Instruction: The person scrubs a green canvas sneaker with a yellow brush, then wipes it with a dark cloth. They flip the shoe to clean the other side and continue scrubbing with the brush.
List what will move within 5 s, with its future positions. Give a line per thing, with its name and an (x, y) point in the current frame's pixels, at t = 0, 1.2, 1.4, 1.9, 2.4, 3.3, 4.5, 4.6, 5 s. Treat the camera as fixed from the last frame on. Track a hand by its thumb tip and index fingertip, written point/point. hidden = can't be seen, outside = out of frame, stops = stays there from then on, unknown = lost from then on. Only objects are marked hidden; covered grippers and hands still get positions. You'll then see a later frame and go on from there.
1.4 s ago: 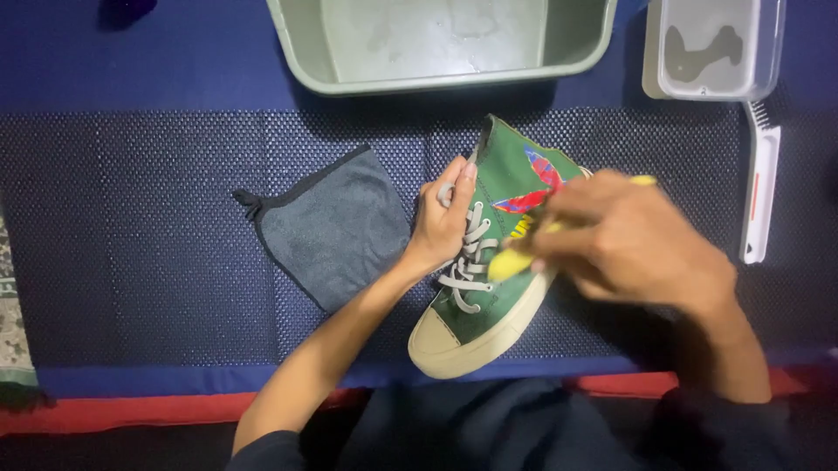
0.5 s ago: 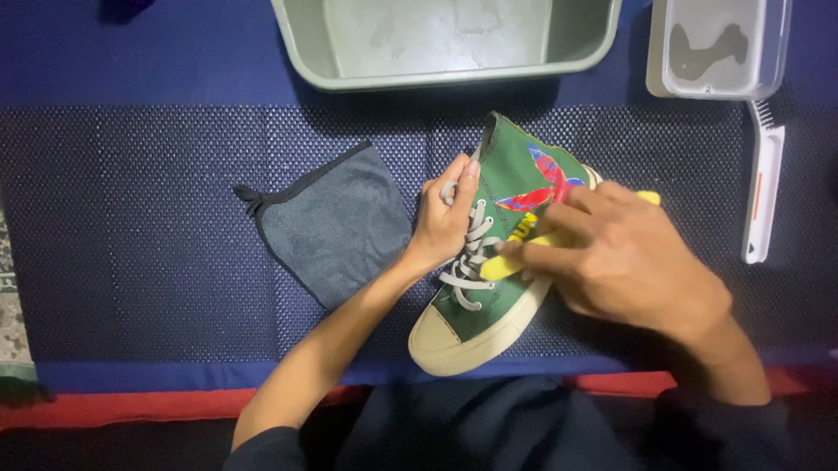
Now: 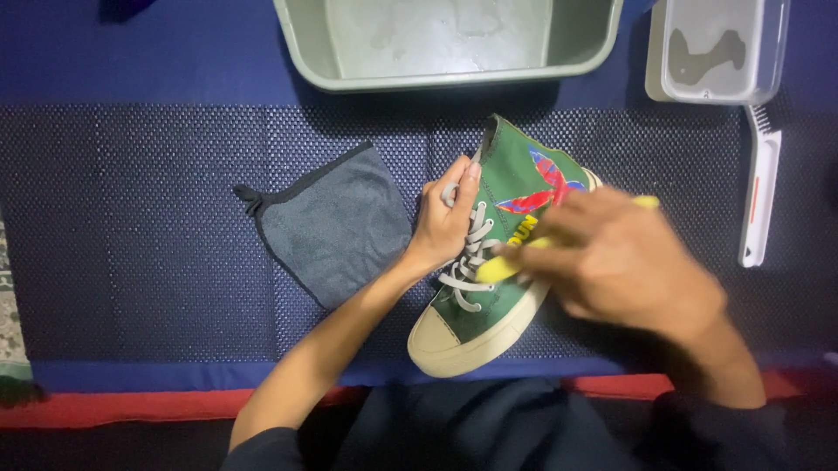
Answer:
yellow brush: (566, 238) (574, 271) (553, 274) (555, 281) (581, 246) (592, 191) (629, 189) (623, 189) (609, 209)
right hand: (523, 272)/(504, 249) (540, 303)/(508, 289) (522, 306)/(489, 287) (524, 314)/(487, 296) (554, 279)/(514, 269) (559, 233)/(556, 220) (604, 227)/(587, 213) (588, 237)/(573, 219) (584, 258)/(552, 250)

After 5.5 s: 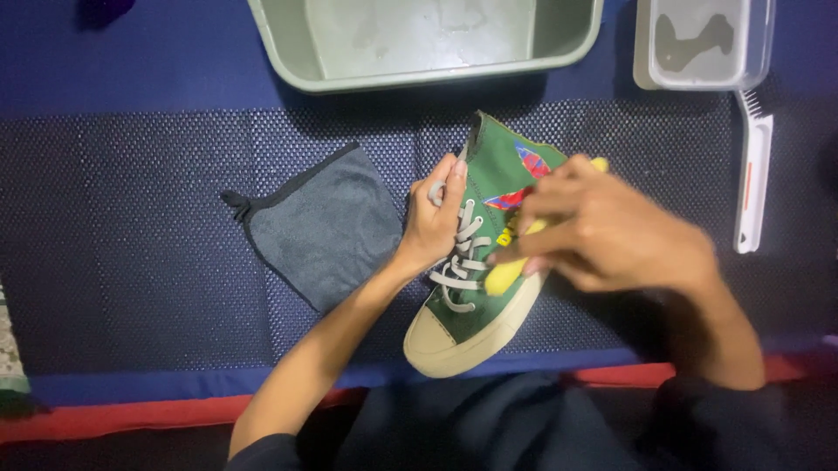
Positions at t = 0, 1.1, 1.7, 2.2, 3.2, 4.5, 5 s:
yellow brush: (546, 225) (559, 185) (543, 197) (563, 174) (546, 185) (750, 58) (823, 21)
right hand: (522, 271)/(491, 264) (539, 217)/(501, 207) (516, 230)/(488, 220) (518, 215)/(516, 197) (504, 217)/(488, 195) (711, 61)/(725, 35) (802, 60)/(810, 51)

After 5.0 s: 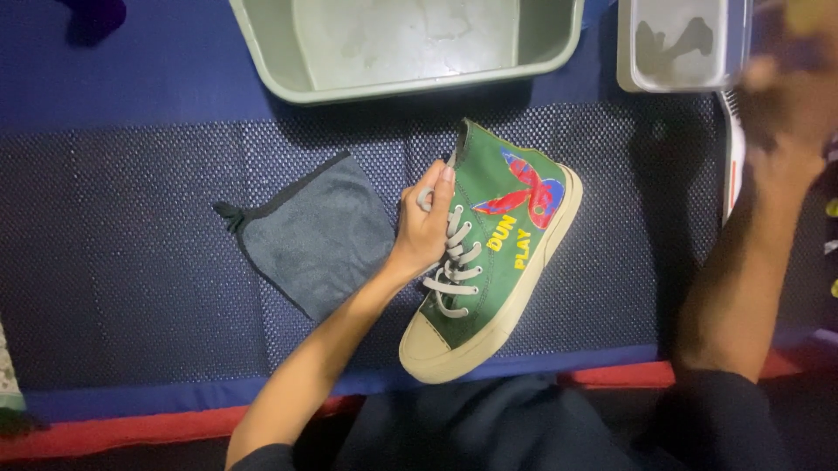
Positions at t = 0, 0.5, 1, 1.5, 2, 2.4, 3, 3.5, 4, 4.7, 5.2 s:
green canvas high-top sneaker: (488, 251) (485, 253) (483, 254) (486, 251) (481, 255) (481, 252) (481, 250) (484, 253) (471, 240) (487, 250) (488, 253)
yellow brush: (801, 21) (784, 17) (543, 230) (553, 226) (546, 237) (556, 230) (540, 234) (514, 262) (538, 262) (578, 270) (542, 295)
left hand: (447, 175)/(439, 205) (445, 175)/(439, 206) (446, 176)/(441, 205) (450, 179)/(444, 207) (447, 178)/(444, 206) (448, 176)/(445, 203) (450, 177)/(446, 204) (449, 177)/(447, 204) (419, 182)/(421, 205) (446, 193)/(447, 208) (446, 191)/(448, 204)
right hand: (783, 59)/(790, 50) (754, 56)/(760, 5) (531, 258)/(511, 258) (541, 270)/(507, 268) (536, 268)/(501, 259) (535, 264)/(498, 260) (531, 289)/(493, 277) (502, 292)/(465, 283) (525, 286)/(480, 288) (558, 323)/(511, 313) (531, 308)/(498, 309)

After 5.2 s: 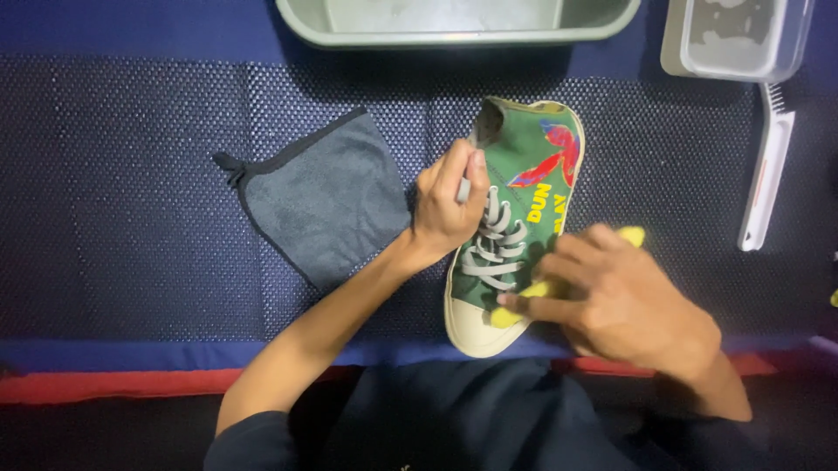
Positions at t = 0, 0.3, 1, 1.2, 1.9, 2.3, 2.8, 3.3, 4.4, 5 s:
yellow brush: (567, 277) (598, 254) (587, 279) (600, 281) (624, 253) (618, 237) (614, 203) (581, 234) (575, 233) (616, 180)
left hand: (475, 157)/(474, 172) (480, 160)/(479, 173) (477, 157)/(475, 173) (475, 156)/(474, 175) (468, 152)/(464, 174) (458, 148)/(456, 173) stops
right hand: (553, 290)/(518, 288) (555, 296)/(522, 282) (571, 304)/(532, 294) (591, 307)/(550, 290) (591, 279)/(553, 267) (592, 264)/(561, 249) (579, 250)/(539, 238) (565, 261)/(523, 249) (563, 261)/(523, 251) (577, 227)/(554, 214)

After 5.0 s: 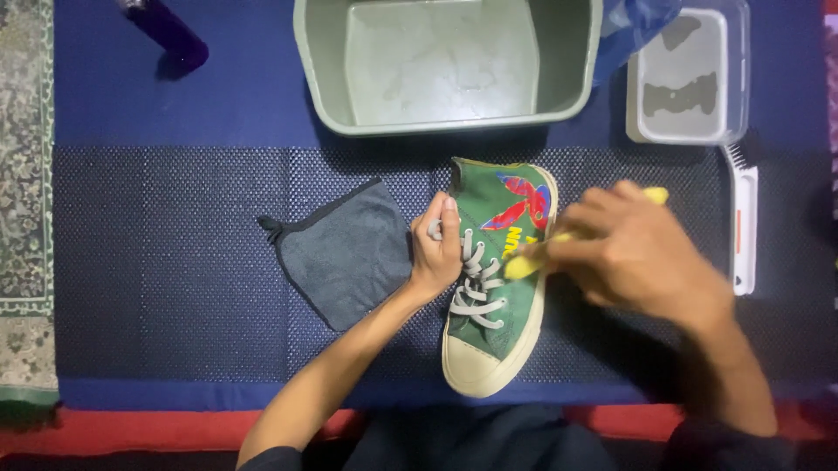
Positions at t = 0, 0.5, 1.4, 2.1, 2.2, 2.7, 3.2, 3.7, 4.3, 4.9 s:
yellow brush: (584, 233) (557, 253) (553, 257) (555, 223) (571, 206) (541, 226) (560, 200) (549, 213) (578, 206) (553, 217)
right hand: (557, 273)/(535, 261) (559, 283)/(520, 268) (541, 279)/(510, 271) (526, 247)/(513, 241) (537, 238)/(530, 238) (524, 249)/(505, 245) (518, 237)/(504, 229) (531, 228)/(511, 224) (552, 245)/(527, 234) (521, 258)/(516, 256)

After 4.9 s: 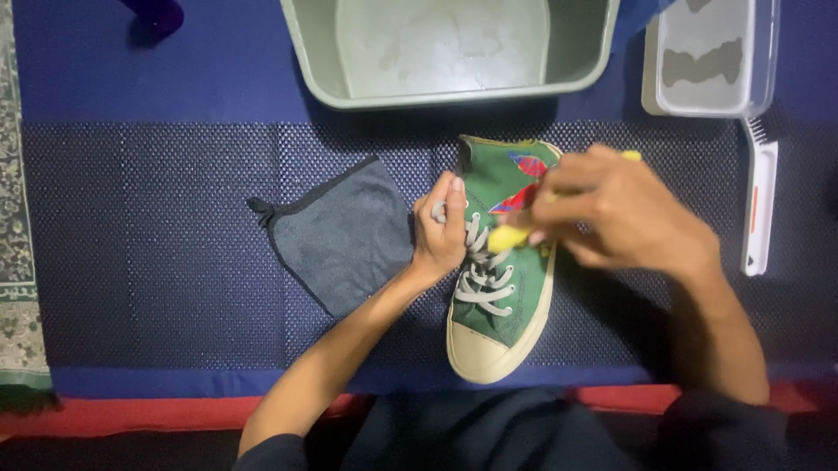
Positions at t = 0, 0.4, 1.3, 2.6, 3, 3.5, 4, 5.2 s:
yellow brush: (564, 199) (585, 182) (618, 185) (617, 219) (593, 226) (581, 211) (651, 223) (649, 191)
dark gray cloth: (344, 233) (344, 233) (344, 233) (344, 233) (344, 233) (344, 233) (344, 233) (519, 192)
right hand: (528, 243)/(523, 241) (557, 223)/(549, 225) (575, 229)/(564, 222) (596, 268)/(576, 270) (576, 276)/(531, 266) (560, 242)/(530, 235) (642, 233)/(622, 211) (554, 261)/(534, 213)

